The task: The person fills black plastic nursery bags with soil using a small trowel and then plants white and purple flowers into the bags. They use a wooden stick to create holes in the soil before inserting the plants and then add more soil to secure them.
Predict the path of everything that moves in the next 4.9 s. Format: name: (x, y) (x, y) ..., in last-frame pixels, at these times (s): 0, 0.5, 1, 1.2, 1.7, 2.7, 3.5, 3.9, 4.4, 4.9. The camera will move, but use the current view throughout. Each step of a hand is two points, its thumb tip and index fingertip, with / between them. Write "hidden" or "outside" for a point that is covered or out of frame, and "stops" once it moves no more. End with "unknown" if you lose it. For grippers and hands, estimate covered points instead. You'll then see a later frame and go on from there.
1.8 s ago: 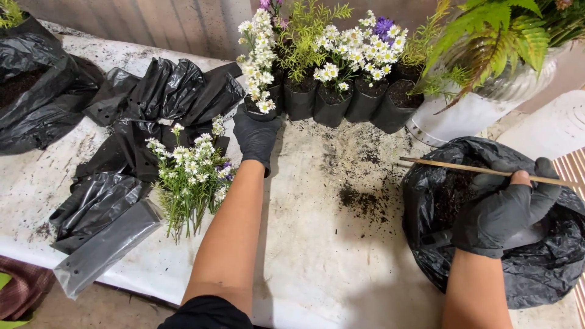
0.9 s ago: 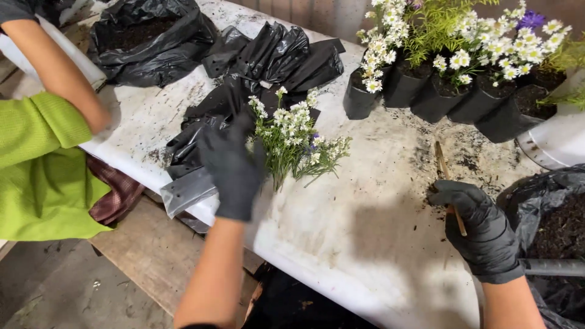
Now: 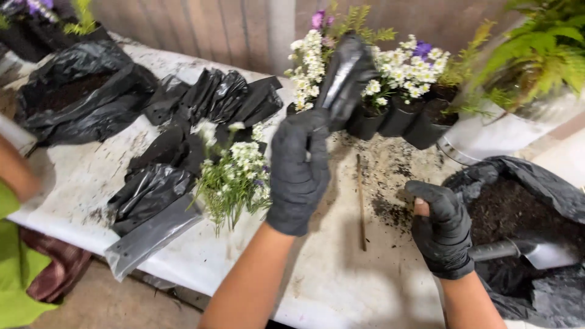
black plastic nursery bag: (345, 84) (361, 124) (358, 124) (372, 125) (417, 183) (412, 185) (404, 181) (404, 180) (395, 176) (379, 188)
left hand: (314, 131)/(320, 132) (337, 155)/(336, 147) (332, 156)/(333, 146) (343, 158)/(346, 155) (386, 194)/(388, 183) (371, 180)/(368, 171) (361, 176)/(363, 169) (355, 174)/(359, 167) (353, 169)/(353, 154) (395, 199)/(372, 158)

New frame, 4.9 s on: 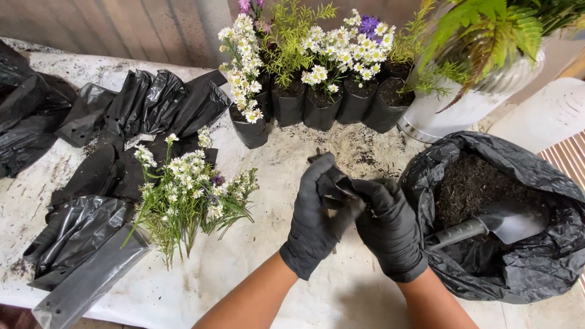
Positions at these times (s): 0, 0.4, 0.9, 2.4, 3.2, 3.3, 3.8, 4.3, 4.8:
black plastic nursery bag: (340, 188) (344, 165) (348, 163) (357, 163) (343, 194) (345, 193) (357, 182) (338, 190) (326, 212)
left hand: (357, 199)/(328, 157) (337, 184)/(336, 165) (348, 199)/(345, 180) (301, 165)/(288, 136) (308, 166)/(312, 150) (303, 163)/(306, 150) (310, 170)/(310, 154) (302, 161)/(305, 152) (308, 163)/(313, 153)
right hand: (355, 194)/(355, 183) (343, 197)/(343, 190) (368, 195)/(371, 186) (366, 199)/(376, 194) (373, 193)/(383, 194) (377, 195)/(391, 197) (375, 205)/(386, 191) (368, 206)/(377, 183) (345, 220)/(350, 222)

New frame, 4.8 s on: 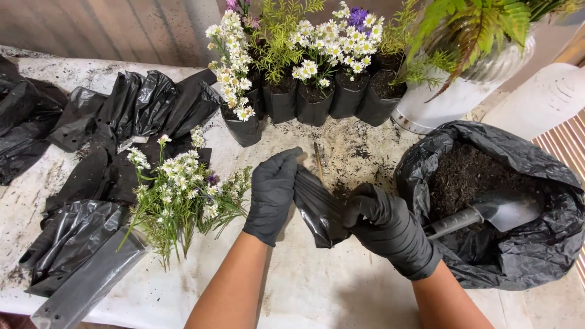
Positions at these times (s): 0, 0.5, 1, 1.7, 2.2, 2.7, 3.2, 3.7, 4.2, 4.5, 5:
black plastic nursery bag: (320, 207) (318, 168) (309, 166) (332, 156) (354, 169) (343, 177) (349, 168) (350, 153) (356, 152) (353, 172) (354, 181)
left hand: (300, 157)/(305, 148) (274, 153)/(278, 144) (266, 145)/(269, 138) (287, 152)/(284, 135) (310, 160)/(301, 141) (291, 151)/(290, 143) (354, 200)/(326, 170) (320, 182)/(316, 178) (332, 179)/(321, 169) (335, 179)/(334, 166) (341, 193)/(343, 184)
right hand: (338, 214)/(343, 215) (366, 199)/(385, 176) (388, 184)/(373, 175) (398, 168)/(398, 160) (404, 166)/(406, 166) (384, 172)/(385, 167) (366, 187)/(376, 177) (373, 176)/(383, 181) (366, 183)/(379, 172) (367, 183)/(371, 167) (375, 193)/(358, 177)

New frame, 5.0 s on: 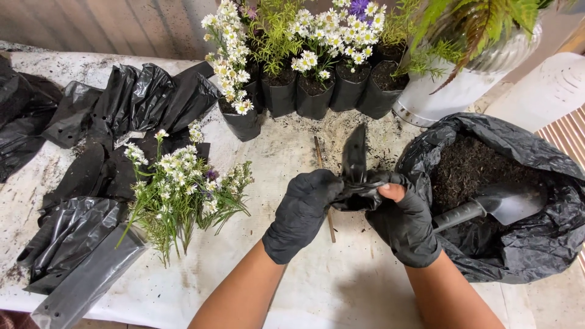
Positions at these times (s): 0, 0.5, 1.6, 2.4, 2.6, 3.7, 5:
black plastic nursery bag: (356, 175) (359, 168) (352, 159) (348, 159) (347, 166) (346, 160) (350, 155)
left hand: (343, 187)/(345, 178) (347, 196)/(342, 166) (328, 175)/(322, 176) (328, 175)/(319, 156) (347, 185)/(349, 166) (329, 185)/(323, 176) (329, 176)/(320, 180)
right hand: (378, 187)/(360, 171) (360, 197)/(348, 179) (369, 181)/(380, 189) (381, 176)/(385, 184) (378, 181)/(379, 185) (369, 176)/(377, 185) (369, 177)/(383, 176)

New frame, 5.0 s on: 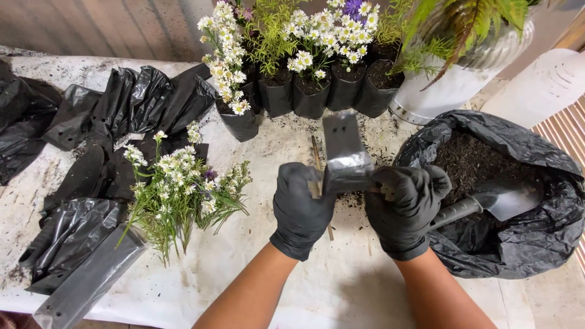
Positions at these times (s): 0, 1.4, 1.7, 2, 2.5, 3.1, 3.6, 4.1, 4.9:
black plastic nursery bag: (346, 154) (339, 161) (354, 167) (333, 178) (318, 175) (370, 162) (393, 179) (398, 176) (404, 177)
small black trowel: (481, 202) (481, 202) (481, 202) (481, 202) (481, 202) (481, 202) (481, 202) (551, 196) (544, 221)
left hand: (326, 175)/(316, 179) (337, 184)/(321, 173) (368, 196)/(348, 148) (348, 189)/(319, 145) (344, 187)/(312, 151) (388, 180)/(371, 156) (389, 189)/(380, 183) (395, 197)/(378, 158) (395, 199)/(378, 160)
right hand: (365, 175)/(378, 174) (368, 171)/(374, 169) (380, 170)/(385, 174) (366, 208)/(382, 178) outside outside/(582, 226) (492, 216)/(473, 193) outside (582, 228)/outside

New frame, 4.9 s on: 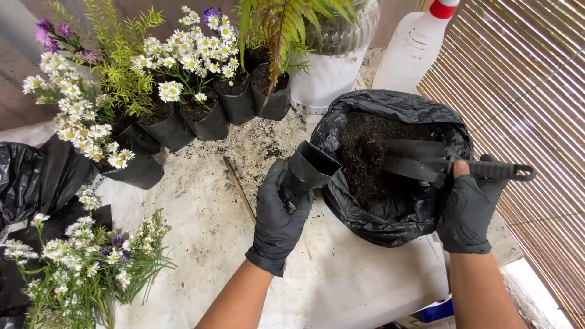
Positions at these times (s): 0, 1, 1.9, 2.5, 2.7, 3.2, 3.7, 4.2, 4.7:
small black trowel: (443, 164) (400, 147) (463, 156) (444, 161) (447, 159) (422, 157) (458, 162) (447, 184) (458, 176)
left hand: (307, 195)/(280, 163) (309, 193)/(286, 162) (301, 189)/(301, 201) (299, 195)/(305, 193) (298, 195)/(303, 188) (297, 198)/(298, 196) (293, 193)/(293, 191) (298, 193)/(299, 194) (299, 195)/(297, 190)
right hand: (464, 166)/(482, 162) (417, 145)/(440, 131) (475, 160)/(501, 154) (459, 163)/(476, 158) (465, 162)/(479, 158) (445, 156)/(452, 155) (475, 167)/(513, 159) (461, 185)/(481, 184) (478, 180)/(489, 180)

